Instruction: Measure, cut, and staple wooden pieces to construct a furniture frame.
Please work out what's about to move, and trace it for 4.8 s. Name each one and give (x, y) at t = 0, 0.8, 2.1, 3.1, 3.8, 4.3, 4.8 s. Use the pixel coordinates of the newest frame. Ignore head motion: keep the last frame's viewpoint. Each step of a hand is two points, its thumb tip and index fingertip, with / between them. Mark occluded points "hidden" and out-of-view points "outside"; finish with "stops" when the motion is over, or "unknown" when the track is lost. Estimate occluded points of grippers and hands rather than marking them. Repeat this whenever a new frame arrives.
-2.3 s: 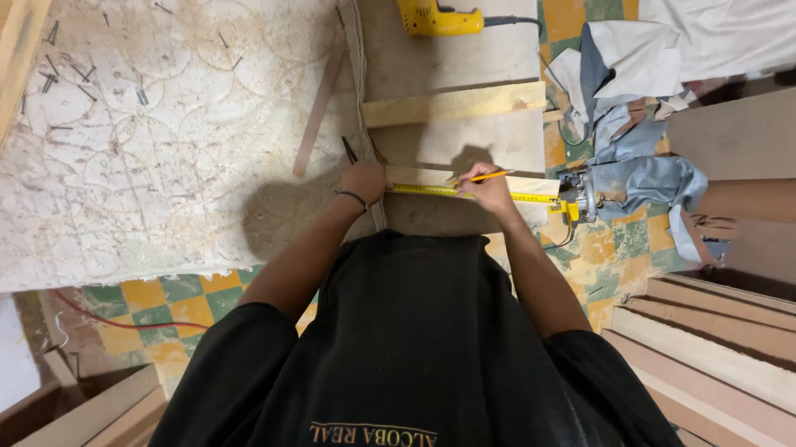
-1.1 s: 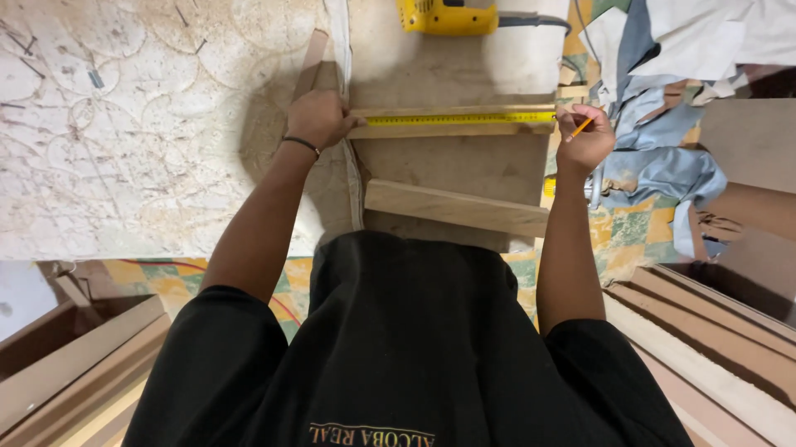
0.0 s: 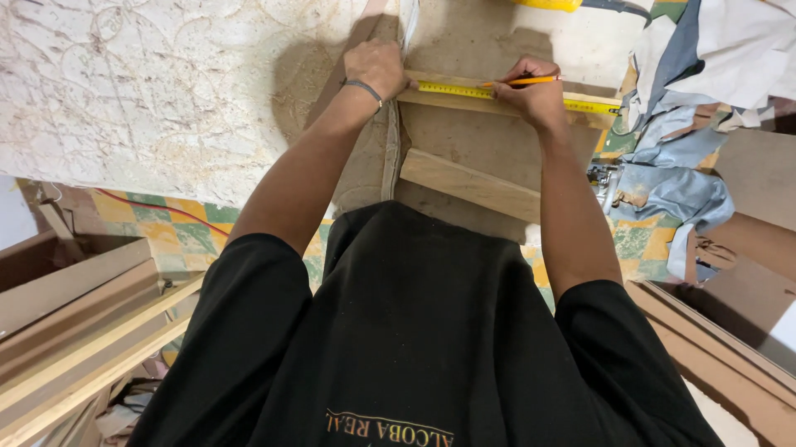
black and orange tape measure: (396, 82) (392, 83) (383, 94) (382, 92) (266, 52) (267, 69) (267, 69)
orange pencil: (529, 81) (556, 70) (525, 100) (524, 100) (511, 162) (475, 157) (474, 149)
thin brown wooden strip: (348, 56) (348, 56) (348, 56) (348, 56) (348, 56) (465, 73) (464, 78)
left hand: (419, 87)/(390, 63) (417, 87)/(389, 65) (409, 102)/(385, 74) (403, 108)/(391, 97) (346, 99)/(325, 53) (472, 109)/(456, 91) (460, 121)/(475, 71)
right hand: (494, 84)/(506, 85) (539, 57)/(538, 63) (502, 93)/(507, 89) (488, 108)/(501, 107) (490, 148)/(485, 143) (464, 153)/(473, 131) (458, 140)/(469, 121)

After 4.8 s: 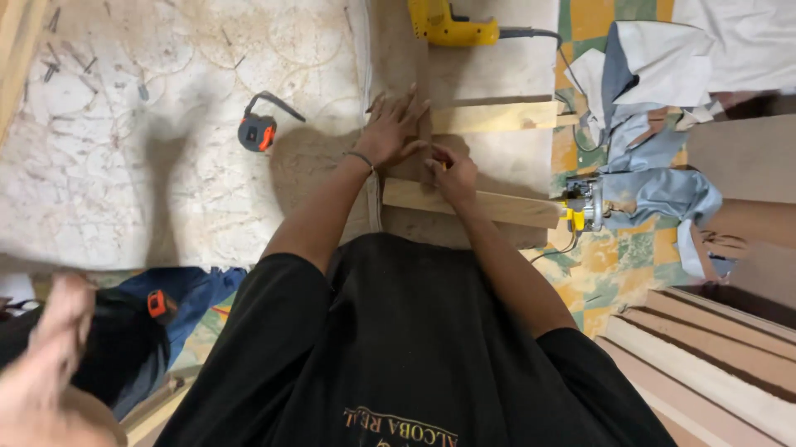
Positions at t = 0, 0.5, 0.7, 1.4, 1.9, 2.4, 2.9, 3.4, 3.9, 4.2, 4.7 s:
orange pencil: (443, 165) (443, 169) (446, 171) (452, 137) (443, 126) (442, 137) (465, 187) (463, 218) stops
thin brown wooden strip: (424, 114) (424, 116) (425, 116) (424, 117) (422, 115) (421, 118) (440, 183) (446, 192) (442, 194) stops
left hand: (424, 143)/(427, 100) (426, 149)/(428, 104) (426, 150)/(425, 107) (426, 151)/(426, 104) (424, 152)/(424, 105) (424, 150)/(424, 104) (435, 214)/(437, 178) (437, 221)/(443, 181) (432, 229)/(438, 185) stops
right hand: (427, 160)/(433, 143) (429, 163)/(432, 153) (429, 165)/(432, 150) (458, 137)/(447, 125) (449, 130)/(441, 117) (448, 138)/(441, 127) (463, 193)/(462, 175) (461, 221)/(462, 202) (466, 231)/(464, 202) stops

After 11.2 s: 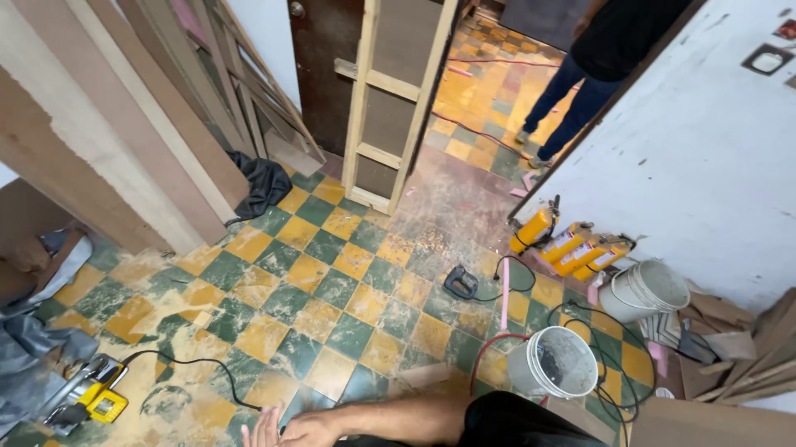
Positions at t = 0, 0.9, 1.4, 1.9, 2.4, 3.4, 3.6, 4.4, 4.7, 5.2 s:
left hand: (281, 420)/(274, 405) outside outside outside outside outside outside outside outside outside
right hand: outside outside outside outside outside outside outside outside outside (125, 399)/(120, 383)

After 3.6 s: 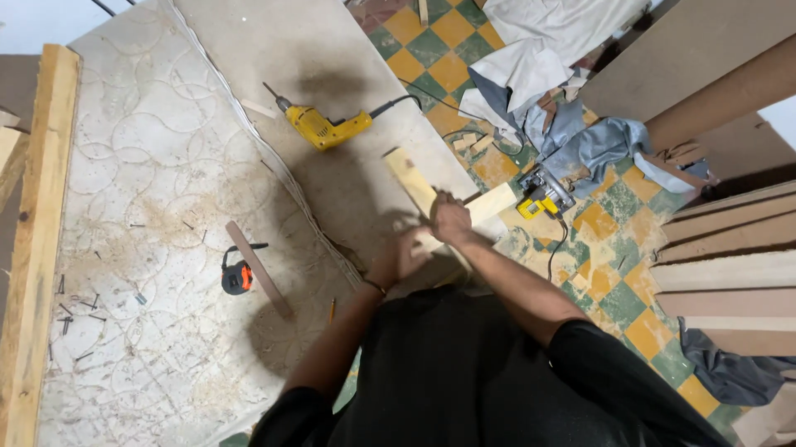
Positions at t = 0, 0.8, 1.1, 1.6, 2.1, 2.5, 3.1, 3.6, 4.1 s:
short pine plank with a knot: (433, 209) (452, 178) (442, 172) (417, 169) (394, 166) (499, 147) (488, 150) (471, 146) (485, 141)
yellow circular saw: (544, 195) (544, 195) (544, 195) (537, 193) (532, 204) (585, 195) (557, 150) (562, 149) (555, 152)
left hand: (431, 256)/(428, 232) (431, 201)/(412, 186) (435, 192)/(412, 177) (404, 169)/(391, 151) (403, 185)/(386, 165) (472, 173)/(454, 156) (464, 178)/(451, 159) (443, 171)/(436, 156) (455, 171)/(444, 153)
right hand: (424, 230)/(442, 200) (544, 230)/(552, 216) (547, 209)/(551, 198) (527, 219)/(540, 214) (533, 205)/(541, 214) (603, 221)/(606, 226) (532, 196)/(536, 185) (518, 184)/(528, 181) (522, 191)/(528, 183)

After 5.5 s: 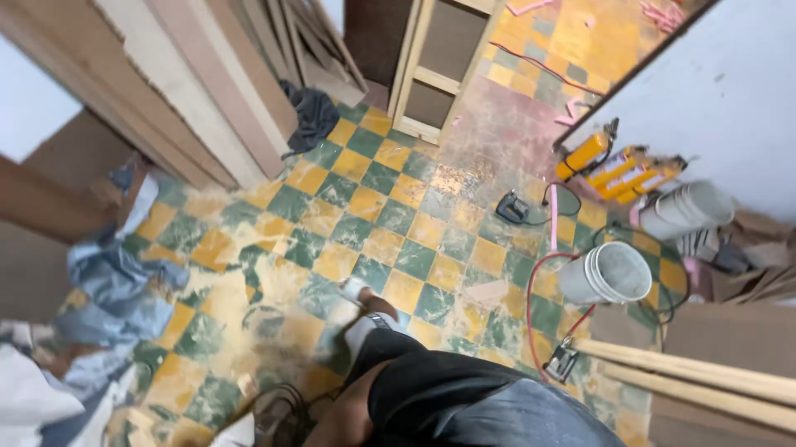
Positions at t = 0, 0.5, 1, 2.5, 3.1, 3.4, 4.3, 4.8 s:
black saw cord plug: hidden hidden hidden (376, 372) (360, 330) (335, 301) (294, 362) (299, 308)
black extension cord socket: hidden hidden hidden (367, 326) (358, 313) (343, 278) (309, 321) (324, 274)
right hand: outside/(188, 446) (338, 371)/(328, 361) (503, 177)/(504, 181) (388, 334)/(390, 324) (356, 307)/(353, 320) (348, 271)/(337, 279) (326, 336)/(315, 304) (336, 276)/(320, 268)

